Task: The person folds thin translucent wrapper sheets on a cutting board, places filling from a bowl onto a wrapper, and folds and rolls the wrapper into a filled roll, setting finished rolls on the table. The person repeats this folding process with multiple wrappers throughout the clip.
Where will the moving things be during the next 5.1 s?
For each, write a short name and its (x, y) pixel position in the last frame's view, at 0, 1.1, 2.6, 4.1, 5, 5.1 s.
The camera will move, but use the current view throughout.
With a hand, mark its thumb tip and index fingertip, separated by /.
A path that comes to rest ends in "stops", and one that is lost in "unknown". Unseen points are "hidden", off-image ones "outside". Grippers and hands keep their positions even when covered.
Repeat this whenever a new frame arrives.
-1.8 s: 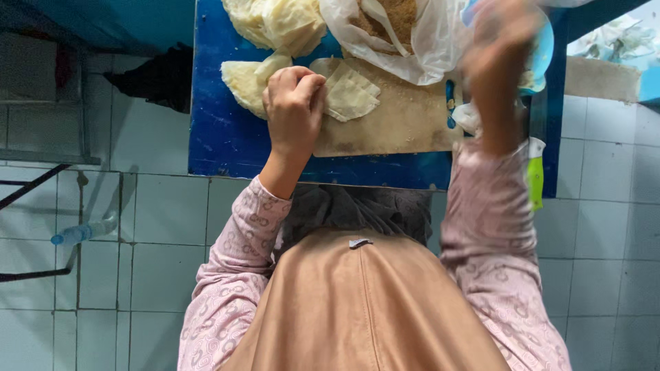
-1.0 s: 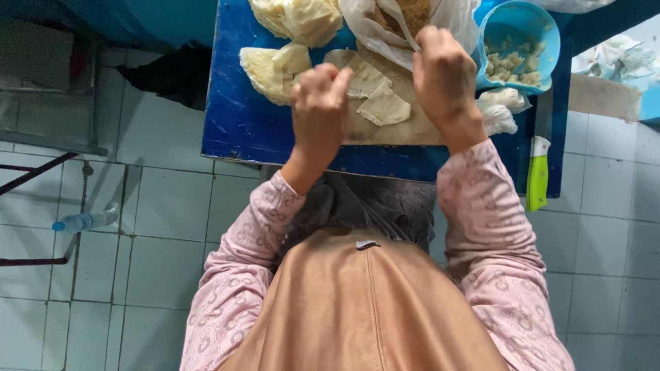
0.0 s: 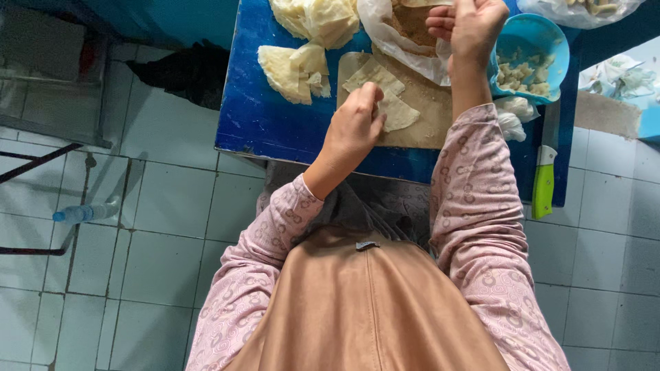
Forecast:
pale plastic spoon: (418, 3) (428, 129) (460, 51) stops
left hand: (382, 113)/(377, 99) (395, 121)/(395, 103) (399, 122)/(396, 111) (399, 123)/(399, 117) (393, 130)/(395, 122) (394, 132)/(401, 117)
right hand: outside (459, 132)/(452, 130) (410, 118)/(419, 107) (414, 125)/(418, 116) (407, 132)/(411, 126) (410, 131)/(413, 124)

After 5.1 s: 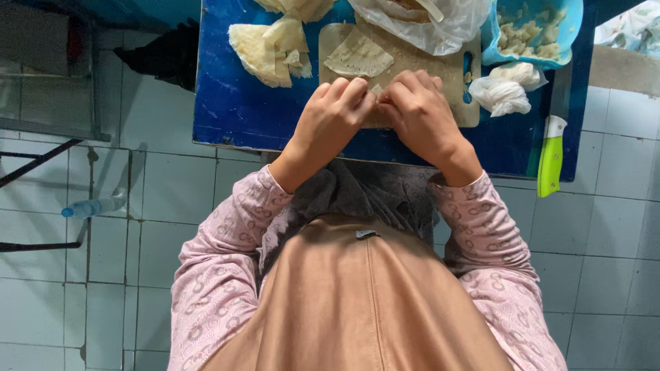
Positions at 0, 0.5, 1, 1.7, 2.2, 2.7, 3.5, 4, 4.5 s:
pale plastic spoon: (428, 7) (428, 7) (428, 7) (428, 7) (428, 7) (428, 7) outside hidden hidden
thin translucent wrapper sheet: (377, 96) (382, 94) (370, 89) (374, 79) outside hidden hidden hidden hidden
thin translucent wrapper sheet: (358, 56) (358, 56) (358, 56) (358, 56) (358, 56) (354, 38) (371, 69) (374, 73) (355, 77)
left hand: (366, 111)/(371, 93) (381, 104)/(380, 75) (369, 97)/(373, 66) (354, 83)/(367, 49) (335, 32)/outside (318, 31)/(327, 11) (353, 71)/(338, 57) (352, 72)/(349, 57) (335, 78)/(327, 45)
right hand: (386, 108)/(388, 99) (386, 108)/(388, 91) (380, 97)/(380, 89) (378, 83)/(381, 71) (456, 3)/outside outside (431, 10)/(440, 8) unknown

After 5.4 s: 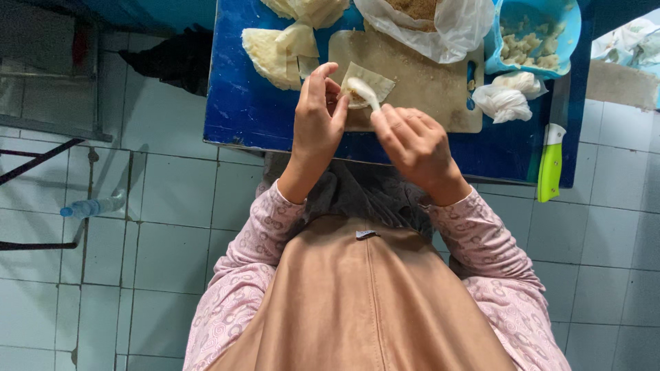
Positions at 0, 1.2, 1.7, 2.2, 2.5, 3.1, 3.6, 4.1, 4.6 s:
pale plastic spoon: (365, 93) (426, 15) stops
thin translucent wrapper sheet: (368, 86) (361, 76) (358, 75) (359, 78) (357, 81) (359, 78) (361, 75) (357, 78) (354, 80)
left hand: (345, 95)/(333, 63) (358, 90)/(351, 66) (354, 87)/(347, 81) (354, 91)/(350, 85) (349, 93)/(348, 77) (355, 107)/(351, 89) (357, 89)/(353, 82) (353, 88)/(346, 84) (347, 83)/(343, 75)
right hand: (386, 127)/(382, 112) (365, 81)/(370, 70) (368, 96)/(373, 83) (369, 89)/(376, 86) (369, 96)/(372, 89) (373, 89)/(377, 84) (368, 85)/(374, 81) (364, 90)/(368, 85) (361, 94)/(363, 86)

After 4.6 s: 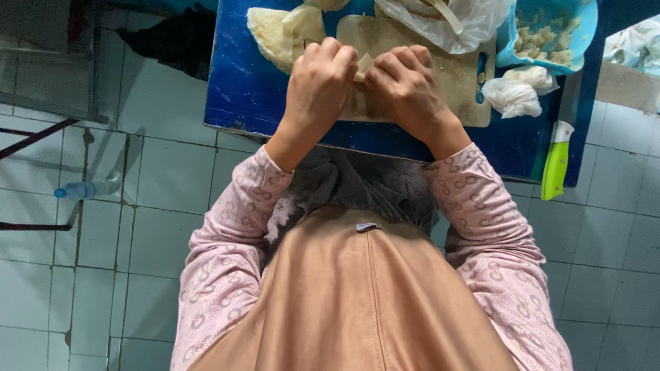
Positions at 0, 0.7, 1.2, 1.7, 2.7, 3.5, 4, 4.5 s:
thin translucent wrapper sheet: hidden hidden hidden hidden hidden (297, 48) (313, 75) (334, 77)
left hand: (356, 71)/(352, 63) (357, 85)/(362, 70) (353, 91)/(361, 69) (327, 73)/(322, 29) (225, 38)/(216, 11) (277, 18)/(294, 3) (286, 34)/(314, 18) (297, 39)/(314, 41)
right hand: (370, 84)/(372, 75) (369, 89)/(370, 82) (375, 85)/(373, 74) (368, 76)/(369, 56) unknown

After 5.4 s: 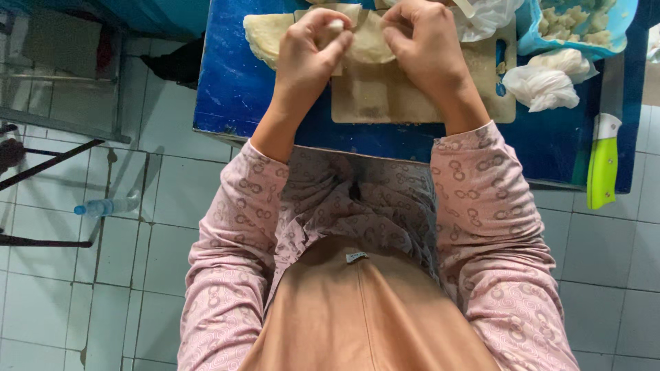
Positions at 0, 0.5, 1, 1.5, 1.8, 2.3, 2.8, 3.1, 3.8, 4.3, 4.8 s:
thin translucent wrapper sheet: (335, 26) (342, 27) (348, 33) (276, 2) (295, 5) (312, 22) (307, 20) (310, 26) (315, 17) (316, 8) (343, 2)
left hand: (346, 32)/(344, 23) (303, 11)/(337, 0) (322, 30)/(338, 6) outside outside (277, 7)/outside (291, 20)/outside (288, 17)/outside (314, 30)/(309, 15) (299, 16)/(305, 4) outside
right hand: (388, 31)/(384, 23) (357, 33)/(368, 21) (365, 17)/(361, 21) outside (293, 40)/(299, 35) outside (304, 34)/(315, 17) (316, 18)/(314, 15) (324, 21)/(322, 19) (314, 18)/(314, 11) outside

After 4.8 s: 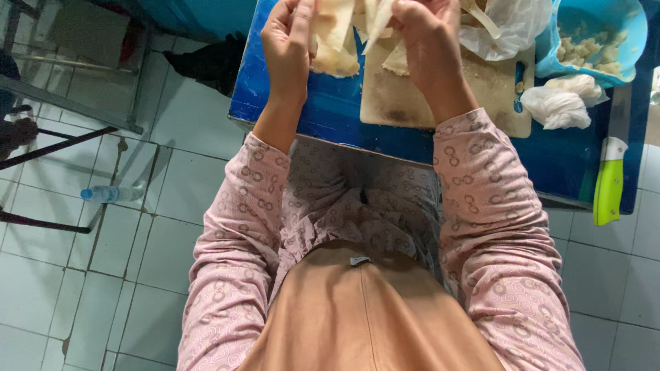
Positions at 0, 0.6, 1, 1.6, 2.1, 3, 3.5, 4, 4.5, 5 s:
thin translucent wrapper sheet: (379, 19) (365, 15) (413, 59) (412, 66) (414, 59) stops
small translucent wrapper sheet: (332, 25) (330, 84) (330, 84) (330, 84) (330, 84) (330, 84) (330, 84) (330, 84) (319, 75) (323, 95)
thin translucent wrapper sheet: hidden hidden hidden hidden (392, 46) (422, 72) (424, 50) (424, 41) stops
left hand: (306, 4)/(317, 6) (351, 20)/(350, 14) (393, 57)/(387, 52) (407, 63)/(398, 54) (382, 50)/(381, 14) (400, 80)/(401, 51) (403, 69)/(401, 58) (279, 49)/(277, 36) (284, 80)/(295, 75) (312, 100)/(328, 91)
right hand: (399, 6)/(396, 4) (383, 24)/(377, 12) (428, 47)/(430, 21) (433, 56)/(433, 45) (400, 65)/(409, 62) (438, 69)/(439, 56) (442, 54)/(441, 45) (341, 85)/(347, 55) (326, 78)/(329, 72) (342, 110)/(326, 82)

